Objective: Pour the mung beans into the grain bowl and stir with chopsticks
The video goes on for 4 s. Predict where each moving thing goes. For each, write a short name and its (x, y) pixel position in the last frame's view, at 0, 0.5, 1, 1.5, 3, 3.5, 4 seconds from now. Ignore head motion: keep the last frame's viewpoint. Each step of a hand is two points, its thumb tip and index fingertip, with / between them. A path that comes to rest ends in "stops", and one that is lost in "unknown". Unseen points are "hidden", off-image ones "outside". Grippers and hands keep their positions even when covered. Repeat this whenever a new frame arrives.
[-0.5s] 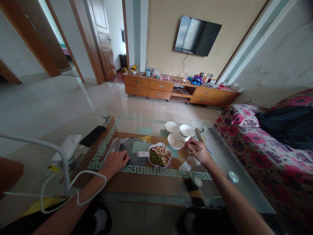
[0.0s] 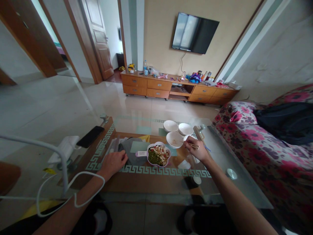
pair of wooden chopsticks: (187, 144) (177, 153) (175, 151) (173, 152) (175, 151) (174, 152) (184, 141)
right hand: (184, 142)/(187, 146) (173, 153)/(175, 156) (171, 149)/(173, 153) (169, 149)/(171, 154) (171, 149)/(174, 154) (170, 152)/(172, 155) (181, 140)/(182, 144)

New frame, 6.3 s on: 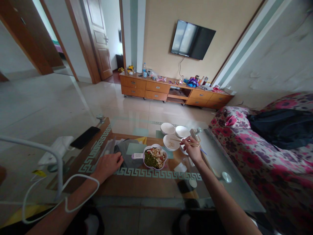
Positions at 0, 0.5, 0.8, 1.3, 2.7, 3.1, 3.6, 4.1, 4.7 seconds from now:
pair of wooden chopsticks: (183, 142) (177, 149) (166, 155) (162, 159) (173, 152) (168, 155) (169, 155) (184, 145) (173, 152)
right hand: (182, 138)/(184, 143) (173, 146)/(175, 151) (162, 154)/(164, 157) (158, 158)/(160, 161) (169, 150)/(171, 155) (164, 153)/(166, 157) (164, 152)/(166, 157) (181, 142)/(182, 147) (169, 151)/(171, 155)

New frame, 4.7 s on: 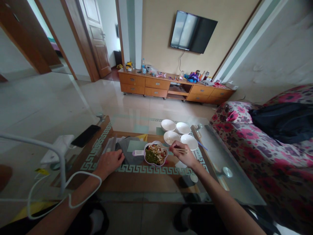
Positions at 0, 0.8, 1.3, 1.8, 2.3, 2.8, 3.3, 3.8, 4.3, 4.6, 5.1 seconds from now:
pair of wooden chopsticks: (174, 148) (173, 148) (185, 140) (166, 146) (164, 146) (164, 146) (163, 146) (167, 145) (166, 152) (164, 153) (161, 152)
right hand: (169, 148)/(172, 152) (168, 146)/(170, 150) (181, 138)/(183, 142) (164, 143)/(166, 147) (161, 143)/(164, 148) (161, 143)/(164, 148) (160, 143)/(164, 148) (163, 142)/(165, 147) (161, 152)/(161, 153) (160, 153)/(160, 155) (158, 153)/(160, 156)

